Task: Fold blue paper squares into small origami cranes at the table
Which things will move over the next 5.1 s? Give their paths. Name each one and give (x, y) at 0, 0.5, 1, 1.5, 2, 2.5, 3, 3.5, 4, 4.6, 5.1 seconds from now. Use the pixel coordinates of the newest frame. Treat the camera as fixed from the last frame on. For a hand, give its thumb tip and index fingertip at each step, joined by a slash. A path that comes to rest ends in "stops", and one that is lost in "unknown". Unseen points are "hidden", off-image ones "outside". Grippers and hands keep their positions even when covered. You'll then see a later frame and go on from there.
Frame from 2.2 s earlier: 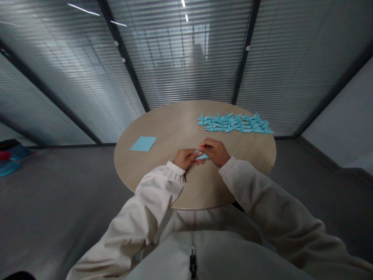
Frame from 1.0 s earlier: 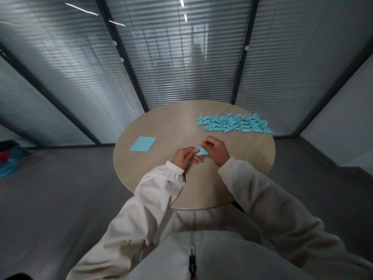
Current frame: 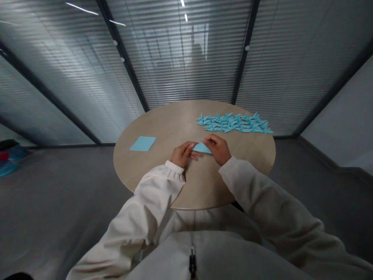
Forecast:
partly folded blue origami paper: (202, 148) (202, 147) (202, 147) (200, 144) (196, 144) (196, 144) (196, 141) (197, 142) (198, 143) (195, 146) (197, 149)
left hand: (195, 145)/(199, 145) (197, 146)/(197, 145) (199, 152)/(199, 143) (195, 146)/(194, 140) (193, 144)/(191, 139) (192, 144)/(191, 139) (192, 145)/(192, 138) (194, 146)/(193, 139) (192, 143)/(191, 139) (190, 142)/(191, 140) (203, 156)/(200, 143)
right hand: (204, 140)/(204, 144) (205, 140)/(204, 143) (204, 139)/(201, 141) (202, 141)/(201, 136) (198, 147)/(197, 142) (200, 144)/(199, 140) (203, 144)/(203, 137) (202, 145)/(199, 138) (206, 144)/(205, 139) (200, 146)/(198, 141) (199, 148)/(199, 144)

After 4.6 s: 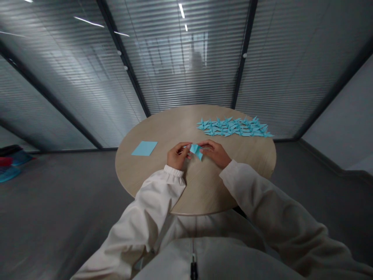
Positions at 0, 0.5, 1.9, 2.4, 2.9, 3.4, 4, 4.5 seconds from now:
partly folded blue origami paper: (196, 150) (198, 153) (198, 141) (194, 144) (192, 142) (195, 142) stops
left hand: (191, 146)/(192, 144) (204, 160)/(201, 147) (194, 148)/(197, 145) (190, 145)/(190, 147) (187, 143)/(188, 145) (191, 146)/(193, 146) (195, 151)/(193, 148) (194, 149)/(189, 147)
right hand: (200, 151)/(199, 145) (199, 152)/(200, 148) (201, 151)/(197, 150) (197, 158)/(191, 157) (198, 152)/(197, 152) (201, 148)/(205, 149) (202, 148)/(206, 137) (201, 151)/(204, 140)

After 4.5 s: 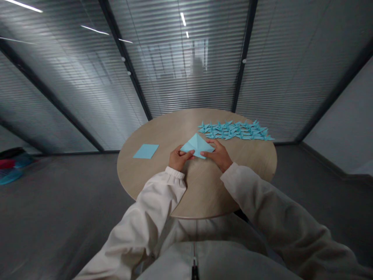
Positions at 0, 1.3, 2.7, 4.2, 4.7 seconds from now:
left hand: (196, 152)/(191, 150) (194, 150)/(190, 151) (196, 152)/(193, 155) (204, 160)/(203, 165) (203, 159)/(203, 167)
right hand: (202, 153)/(206, 143) (201, 155)/(201, 147) (201, 154)/(202, 147) stops

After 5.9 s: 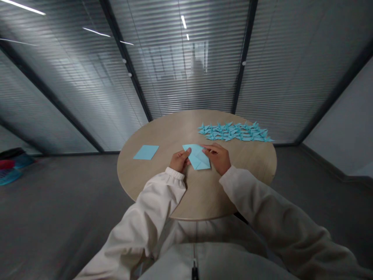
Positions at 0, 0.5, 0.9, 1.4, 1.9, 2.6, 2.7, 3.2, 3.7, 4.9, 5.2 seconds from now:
partly folded blue origami paper: (197, 156) (193, 158) (193, 159) (195, 160) (196, 161) (196, 162) (196, 162) (196, 162) (198, 165) stops
left hand: (193, 150)/(192, 157) (187, 146)/(194, 148) (192, 150)/(193, 147) (196, 153)/(195, 149) (196, 154)/(194, 150) (197, 155)/(195, 151) (197, 154)/(195, 151) (198, 155)/(196, 151) (194, 152)/(194, 153) (184, 145)/(186, 158) (197, 154)/(193, 159)
right hand: (204, 150)/(201, 146) (201, 158)/(192, 157) (201, 159)/(192, 159) (198, 157)/(198, 160) (198, 158)/(199, 161) (198, 159)/(200, 162) (197, 160)/(200, 162) (196, 163)/(198, 163) (196, 166)/(199, 167) stops

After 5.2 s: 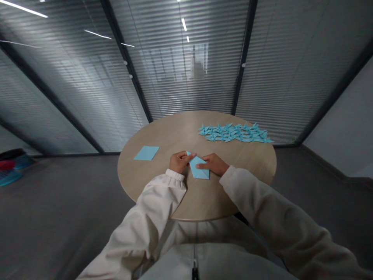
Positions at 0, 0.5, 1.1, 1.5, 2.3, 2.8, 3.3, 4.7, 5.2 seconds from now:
partly folded blue origami paper: (199, 166) (200, 170) (196, 163) (194, 159) (202, 157) (199, 161) (193, 153) (193, 150) (195, 150)
left hand: (197, 155)/(193, 160) (199, 159)/(194, 163) (192, 151)/(189, 157) (188, 148)/(186, 153) (196, 156)/(198, 153) (200, 159)/(196, 164) (194, 154)/(191, 155) (191, 149)/(191, 152) (199, 157)/(194, 154)
right hand: (196, 168)/(201, 169) (197, 162)/(207, 168) (199, 158)/(204, 165) (202, 154)/(204, 160) (207, 149)/(203, 147) (203, 155)/(196, 147) (202, 160)/(196, 158) (198, 161)/(199, 163) (199, 158)/(201, 162)

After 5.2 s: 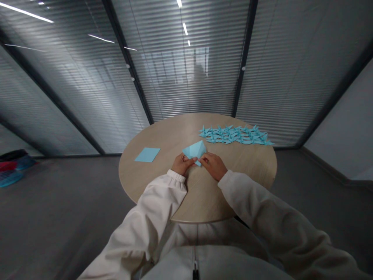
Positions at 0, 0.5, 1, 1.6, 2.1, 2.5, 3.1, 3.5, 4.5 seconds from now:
left hand: (199, 159)/(195, 156) (200, 161)/(195, 161) (194, 156)/(193, 153) (191, 153)/(189, 154) (189, 151)/(189, 152) (187, 150)/(187, 153) (185, 150)/(185, 155) (195, 155)/(193, 159) (195, 154)/(192, 160)
right hand: (200, 160)/(202, 164) (198, 163)/(205, 145) (199, 162)/(200, 153) (200, 162)/(200, 153) (200, 162)/(200, 153) (200, 162)/(200, 153) (199, 163)/(199, 154) (200, 162)/(200, 152) (199, 163)/(198, 155)

